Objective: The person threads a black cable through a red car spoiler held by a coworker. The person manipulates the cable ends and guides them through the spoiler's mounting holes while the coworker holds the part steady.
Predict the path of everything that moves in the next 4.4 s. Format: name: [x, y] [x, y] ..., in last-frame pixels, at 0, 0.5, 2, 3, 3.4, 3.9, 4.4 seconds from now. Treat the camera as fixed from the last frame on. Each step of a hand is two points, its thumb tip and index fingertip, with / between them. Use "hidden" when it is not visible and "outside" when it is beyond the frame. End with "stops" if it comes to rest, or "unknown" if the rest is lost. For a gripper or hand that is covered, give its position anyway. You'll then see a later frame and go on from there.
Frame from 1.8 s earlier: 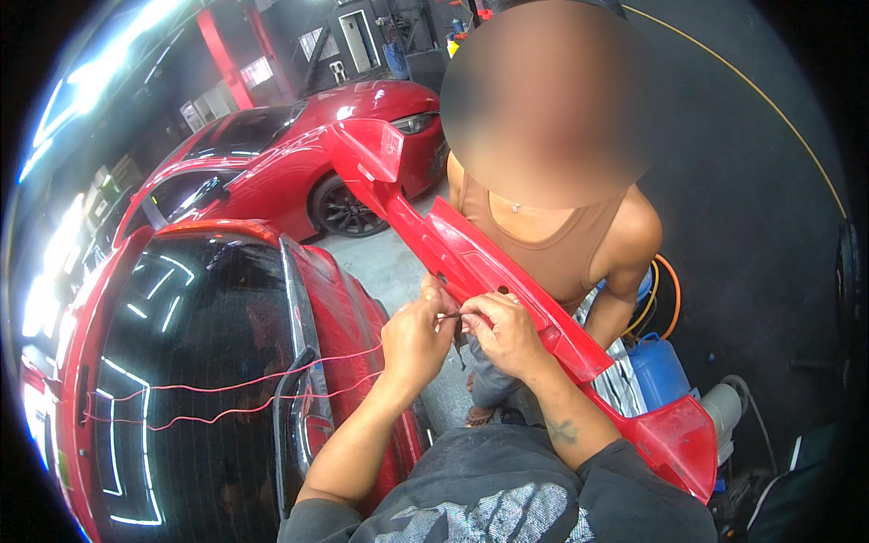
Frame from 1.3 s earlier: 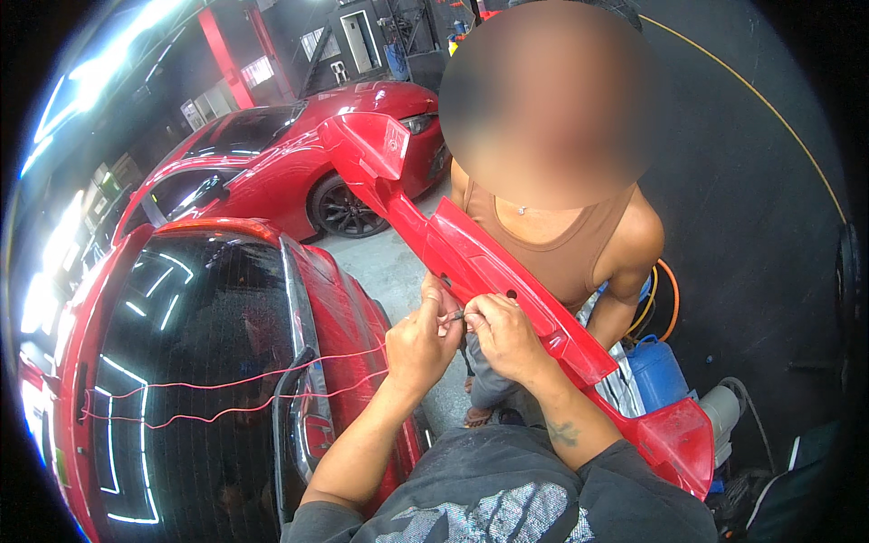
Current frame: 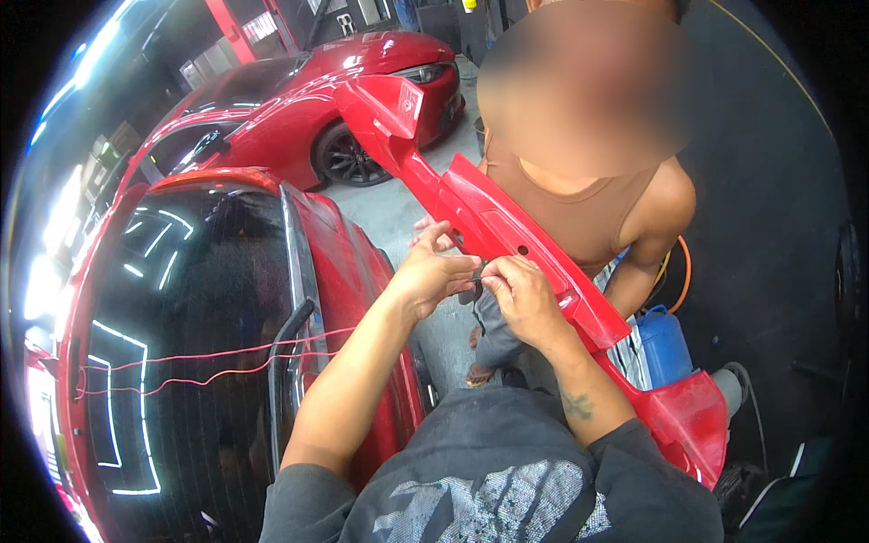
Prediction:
pair of thin red wires: [306, 339] [307, 337] [304, 324] [316, 305] [314, 302] [320, 312] [312, 328]
strip of black electrical tape: [478, 292] [476, 262] [481, 285] [460, 286] [465, 264] [473, 289] [449, 254]
left hand: [475, 258]/[447, 227] [472, 260]/[449, 215] [446, 259]/[445, 250] [444, 253]/[445, 244] [453, 253]/[455, 243] [455, 260]/[451, 258] [447, 260]/[447, 266]
right hand: [489, 281]/[494, 278] [477, 277]/[486, 256] [531, 339]/[536, 283] [526, 300]/[533, 272] [471, 250]/[463, 256] [472, 265]/[470, 271] [450, 251]/[446, 249]

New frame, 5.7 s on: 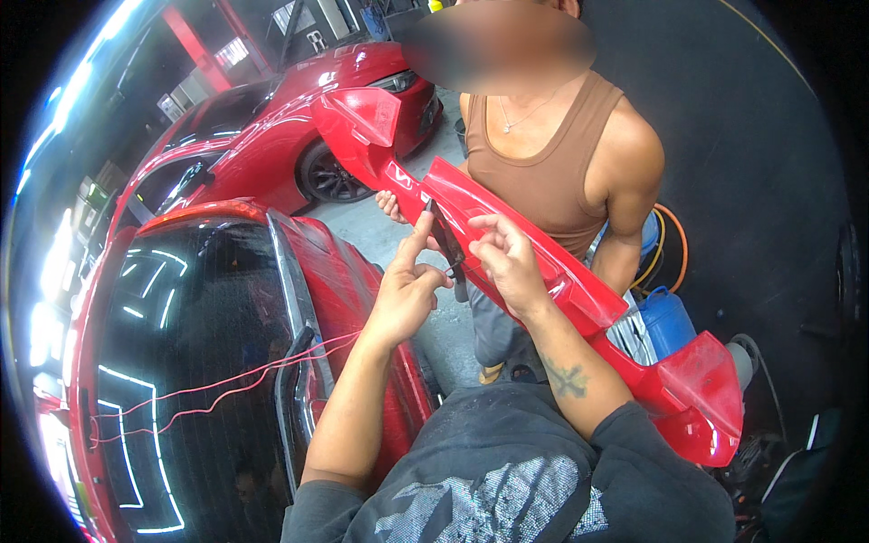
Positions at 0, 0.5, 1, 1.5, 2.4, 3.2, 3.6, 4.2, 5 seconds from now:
pair of thin red wires: [310, 349] [315, 338] [318, 333] [313, 333] [319, 344] [313, 355] [301, 366] [300, 356] [305, 350]
strip of black electrical tape: [449, 250] [455, 243] [460, 253] [459, 290] [484, 309] [446, 280] [436, 274] [445, 280] [448, 264]
left hand: [439, 275]/[427, 216] [438, 276]/[435, 225] [429, 275]/[426, 226] [440, 286]/[442, 261] [449, 280]/[445, 278] [440, 270]/[442, 290] [432, 273]/[439, 288] [430, 262]/[439, 269] [440, 260]/[433, 236]
right hand: [468, 248]/[463, 229] [464, 258]/[455, 247] [478, 272]/[475, 236] [512, 409]/[509, 397] [477, 281]/[470, 291] [443, 274]/[437, 284] [428, 267]/[425, 268] [454, 265]/[455, 242] [440, 235]/[447, 202]

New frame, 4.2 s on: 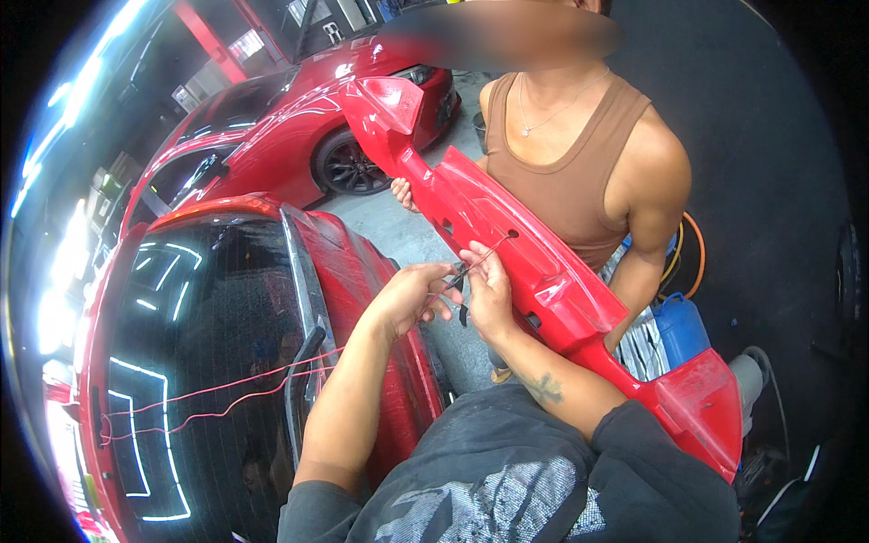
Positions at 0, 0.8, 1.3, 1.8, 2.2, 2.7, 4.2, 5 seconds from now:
pair of thin red wires: [312, 358] [316, 354] [322, 354] [319, 339] [317, 338] [317, 335] [308, 349] [322, 346]
strip of black electrical tape: [460, 285] [464, 271] [463, 251] [479, 292] [465, 278] [467, 286] [473, 294] [483, 287]
left hand: [445, 268]/[455, 274] [455, 267]/[449, 241] [465, 276]/[463, 282] [455, 264]/[456, 263] [453, 264]/[452, 262] [453, 267]/[450, 270] [451, 250]/[467, 267] [477, 249]/[455, 227]
right hand: [471, 270]/[472, 246] [456, 242]/[465, 206] [449, 211]/[455, 186] [641, 284]/[494, 201] [467, 263]/[462, 268] [474, 240]/[470, 256] [475, 267]/[467, 235] [498, 242]/[479, 236]

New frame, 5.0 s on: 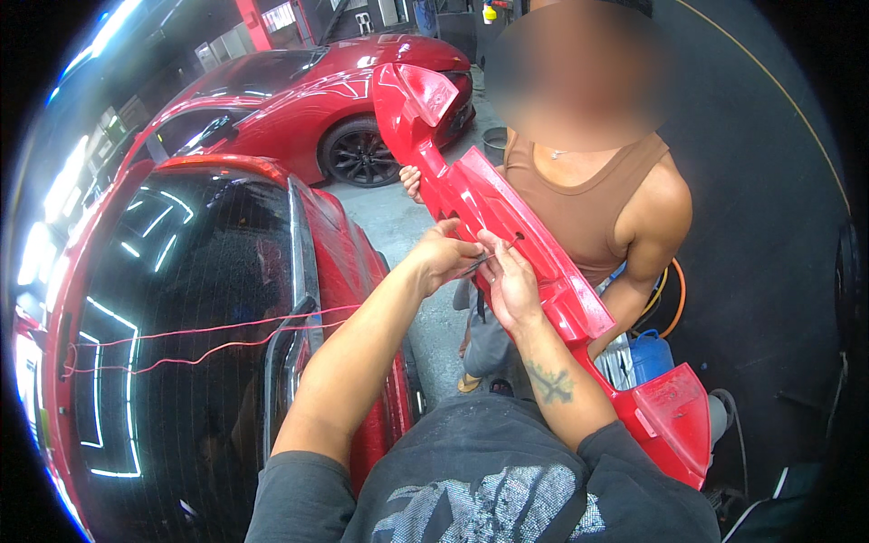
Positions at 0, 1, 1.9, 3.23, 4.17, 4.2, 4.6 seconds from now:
pair of thin red wires: [310, 314] [323, 299] [317, 295] [312, 324] [314, 298] stops
strip of black electrical tape: [478, 282] [480, 283] [475, 268] [459, 264] [451, 282] [453, 277] [457, 268]
left hand: [480, 245]/[460, 223] [484, 384]/[523, 360] [469, 261]/[478, 231] [455, 247]/[426, 215] [504, 364]/[522, 341] [493, 343]/[506, 318] [447, 270]/[449, 257]
right hand: [501, 241]/[483, 234] [485, 239]/[475, 248] [478, 243]/[470, 258] [474, 256]/[473, 262] [474, 245]/[479, 248] [475, 245]/[479, 248] [479, 245]/[473, 249]

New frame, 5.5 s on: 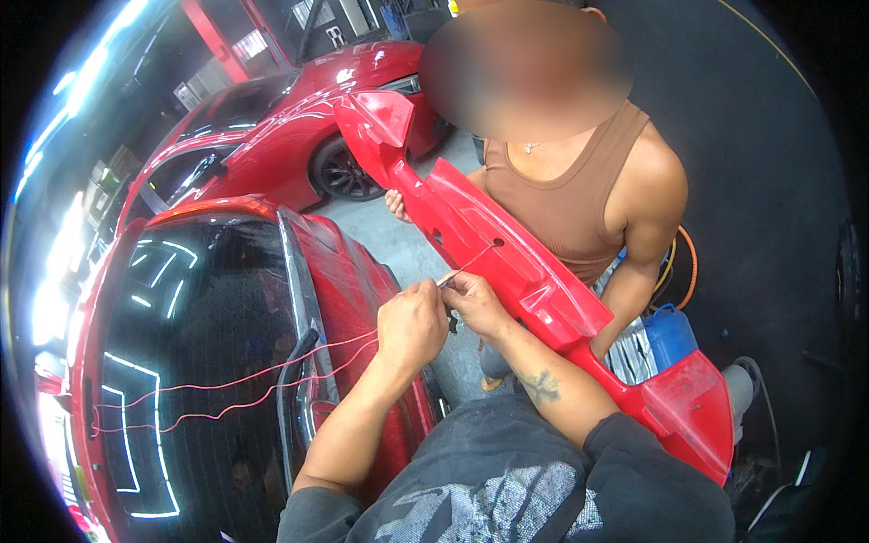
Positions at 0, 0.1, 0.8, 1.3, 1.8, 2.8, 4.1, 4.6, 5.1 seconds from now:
pair of thin red wires: [312, 350] [313, 350] [298, 354] [299, 351] [292, 334] [294, 337] [300, 356] [300, 349] [301, 349]
strip of black electrical tape: [451, 312] [448, 310] [442, 277] [432, 269] [446, 288] [437, 285] [430, 292] [447, 301] [437, 301]
left hand: [436, 292]/[428, 298] [432, 288]/[425, 297] [435, 263]/[436, 270] [430, 276]/[432, 275] [465, 388]/[482, 381] [430, 279]/[428, 268] [431, 272]/[396, 240] [482, 373]/[517, 346] [427, 297]/[429, 282]
right hand: [435, 288]/[431, 289] [432, 286]/[428, 286] [442, 275]/[450, 257] [450, 269]/[447, 271] [451, 256]/[451, 258] [449, 265]/[447, 276] [448, 272]/[450, 279] [449, 269]/[452, 277] [447, 280]/[446, 279]

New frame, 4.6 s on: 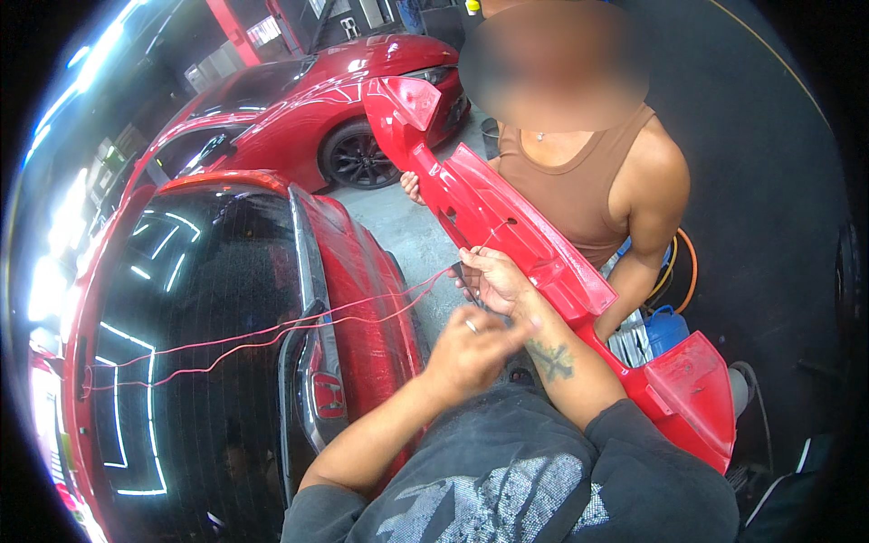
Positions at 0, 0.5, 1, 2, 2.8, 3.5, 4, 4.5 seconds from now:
strip of black electrical tape: [460, 278] [452, 277] [459, 280] [437, 250] [452, 239] [450, 256] [456, 273] [455, 267]
left hand: [494, 348]/[532, 319] [442, 271]/[445, 258] [444, 275]/[441, 275] [434, 250]/[437, 255] [448, 266]/[445, 233] [442, 262]/[440, 251] [440, 264]/[442, 254] [440, 264]/[439, 269]
right hand: [465, 248]/[467, 256] [462, 258]/[461, 258] [467, 293]/[465, 299] [450, 255]/[455, 255] [460, 219]/[457, 210] [453, 273]/[458, 264] [457, 263]/[449, 268] [464, 275]/[467, 282]

